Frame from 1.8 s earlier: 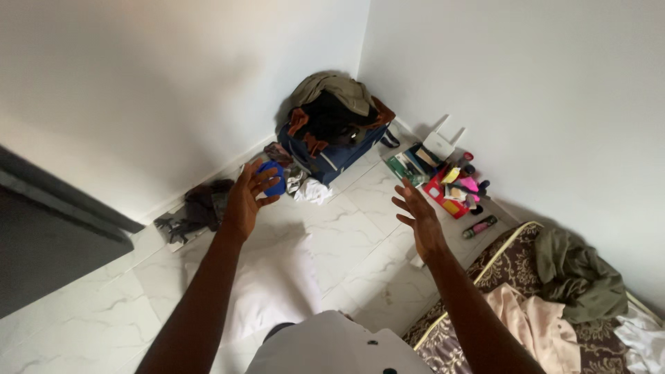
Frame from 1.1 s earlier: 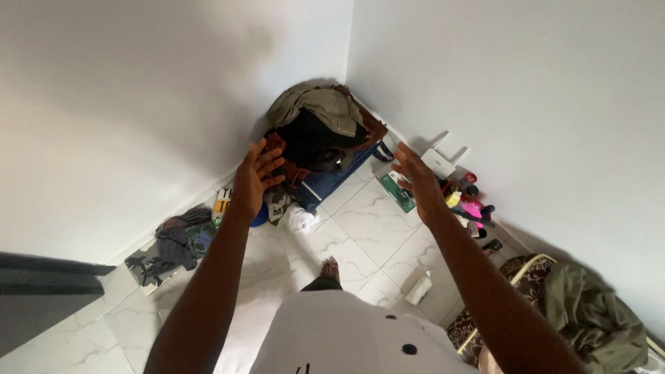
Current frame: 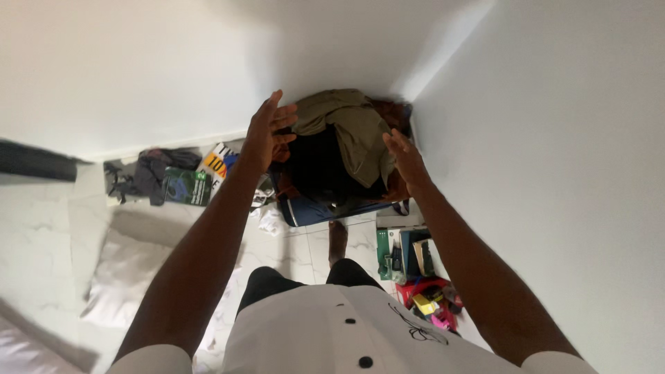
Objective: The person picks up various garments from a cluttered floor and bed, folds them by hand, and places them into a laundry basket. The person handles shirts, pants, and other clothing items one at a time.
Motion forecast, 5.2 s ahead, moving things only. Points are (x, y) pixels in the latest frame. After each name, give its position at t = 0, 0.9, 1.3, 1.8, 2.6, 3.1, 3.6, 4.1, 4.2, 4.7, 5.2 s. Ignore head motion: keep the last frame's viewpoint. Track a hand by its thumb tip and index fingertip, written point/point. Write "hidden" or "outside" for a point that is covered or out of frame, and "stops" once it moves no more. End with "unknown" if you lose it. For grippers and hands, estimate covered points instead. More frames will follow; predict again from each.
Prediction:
khaki garment: (348, 127) (348, 127) (347, 128) (327, 89) (192, 179) (37, 276) outside outside outside outside outside
left hand: (273, 103)/(279, 98) (252, 75)/(259, 76) (252, 87)/(259, 89) (301, 118)/(265, 85) (86, 205)/(108, 186) outside outside outside outside outside unknown
right hand: (387, 139)/(394, 133) (340, 135)/(349, 125) (337, 119)/(345, 108) (330, 77)/(310, 90) (187, 175)/(184, 153) outside outside outside outside unknown

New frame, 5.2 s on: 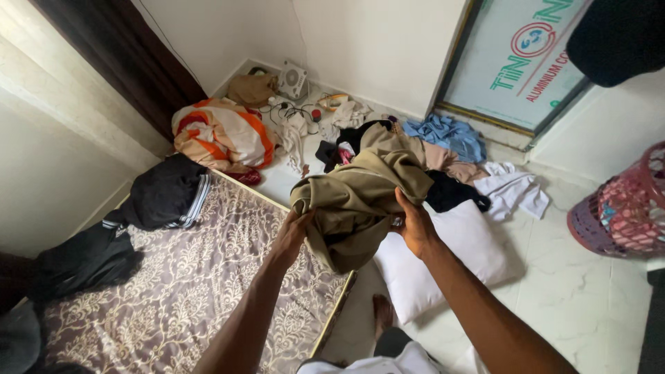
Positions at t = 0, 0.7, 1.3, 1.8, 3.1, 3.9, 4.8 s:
khaki garment: (353, 206) (376, 112) (369, 57) outside (339, 42) hidden hidden
left hand: (311, 208)/(317, 200) (338, 122)/(340, 119) (338, 73)/(339, 72) (337, 22)/(327, 25) (280, 123)/(265, 146) (321, 292)/(313, 320) outside
right hand: (400, 189)/(391, 184) (408, 85)/(397, 92) (394, 30)/(385, 41) outside (296, 21)/(284, 35) (232, 155)/(216, 175) outside

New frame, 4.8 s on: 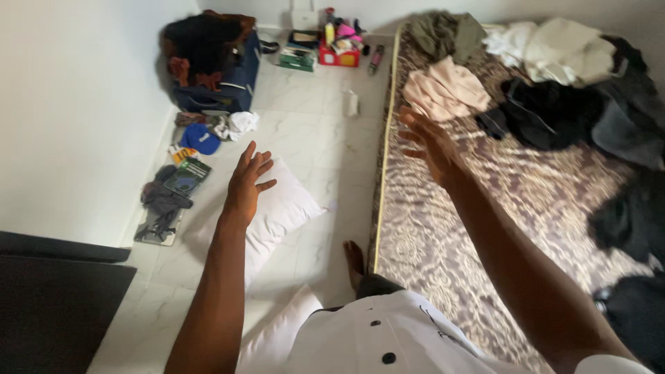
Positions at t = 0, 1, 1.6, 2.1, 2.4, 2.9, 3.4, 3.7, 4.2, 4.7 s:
black garment with orange trim: (199, 47) (199, 47) (199, 47) (199, 47) (199, 47) (199, 47) (199, 47) (199, 47) (225, 44) (223, 41)
left hand: (255, 152)/(253, 139) (194, 31)/(195, 38) outside outside outside outside outside outside outside outside
right hand: (412, 118)/(403, 109) outside outside outside outside outside outside outside outside outside

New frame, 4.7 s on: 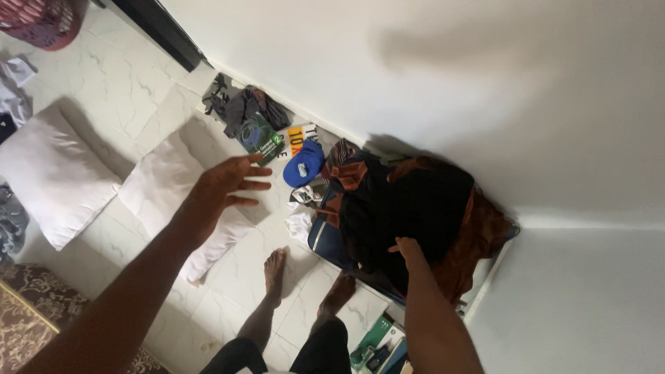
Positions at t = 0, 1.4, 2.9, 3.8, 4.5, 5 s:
black garment with orange trim: (405, 213) (168, 162) outside outside outside outside
left hand: (242, 159)/(262, 154) outside/(12, 207) outside outside outside outside
right hand: (389, 230)/(396, 241) (165, 230)/(155, 178) outside outside outside outside

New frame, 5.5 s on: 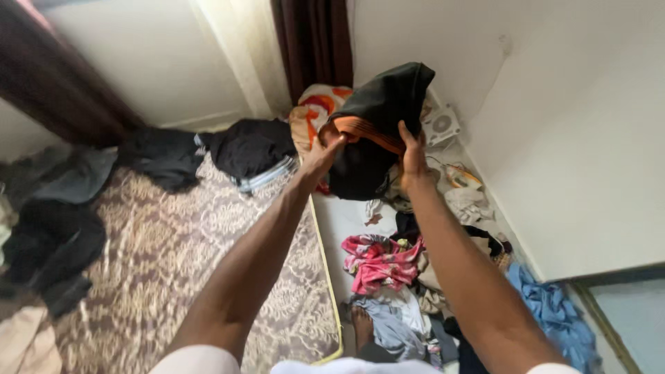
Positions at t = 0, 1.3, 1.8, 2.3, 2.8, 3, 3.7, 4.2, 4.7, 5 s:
black garment with orange trim: (374, 127) (336, 174) stops
left hand: (345, 131)/(321, 123) outside outside outside outside outside outside outside outside outside
right hand: (403, 125)/(412, 120) (87, 220)/(98, 209) outside outside outside outside outside outside unknown

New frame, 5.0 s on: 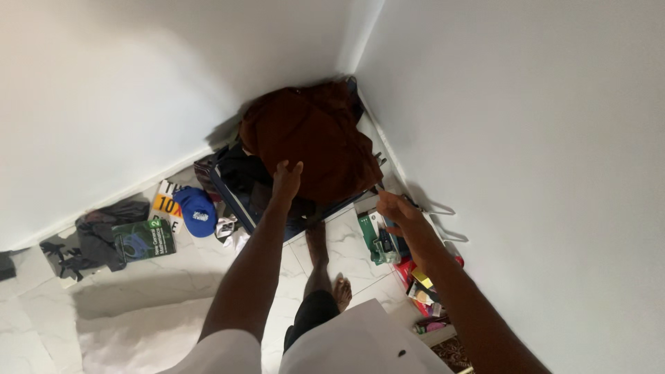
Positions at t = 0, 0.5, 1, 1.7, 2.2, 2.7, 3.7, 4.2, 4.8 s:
rust-brown garment: (312, 143) (325, 153) (352, 137) (291, 196) (211, 247) outside (50, 362) outside outside
left hand: (302, 163)/(286, 160) (304, 158)/(290, 162) (360, 159)/(354, 150) (292, 283)/(197, 262) outside outside outside outside outside
right hand: (386, 205)/(383, 195) (373, 181)/(364, 186) (401, 166)/(385, 180) (302, 217)/(283, 195) (242, 263)/(228, 254) outside outside outside outside

